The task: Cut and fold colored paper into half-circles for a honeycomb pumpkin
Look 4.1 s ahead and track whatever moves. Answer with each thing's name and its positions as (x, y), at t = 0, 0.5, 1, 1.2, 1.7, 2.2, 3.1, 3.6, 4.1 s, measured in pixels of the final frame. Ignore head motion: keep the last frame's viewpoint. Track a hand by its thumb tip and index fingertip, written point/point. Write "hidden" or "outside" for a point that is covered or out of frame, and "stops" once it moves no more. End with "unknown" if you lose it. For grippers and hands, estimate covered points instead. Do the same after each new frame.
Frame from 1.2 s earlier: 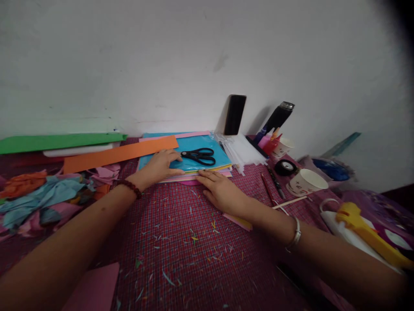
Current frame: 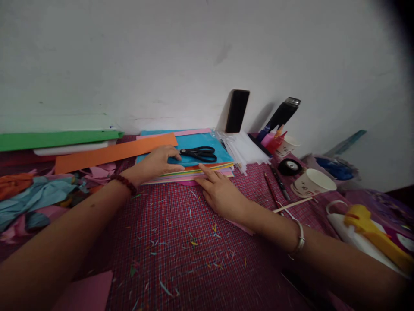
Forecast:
left hand: (183, 167)/(180, 162) (181, 158)/(178, 163) (184, 165)/(180, 166) (183, 168)/(179, 165) (183, 162)/(179, 166) (182, 160)/(178, 166) (179, 161)/(184, 162) (180, 157)/(182, 159) (181, 157)/(181, 159)

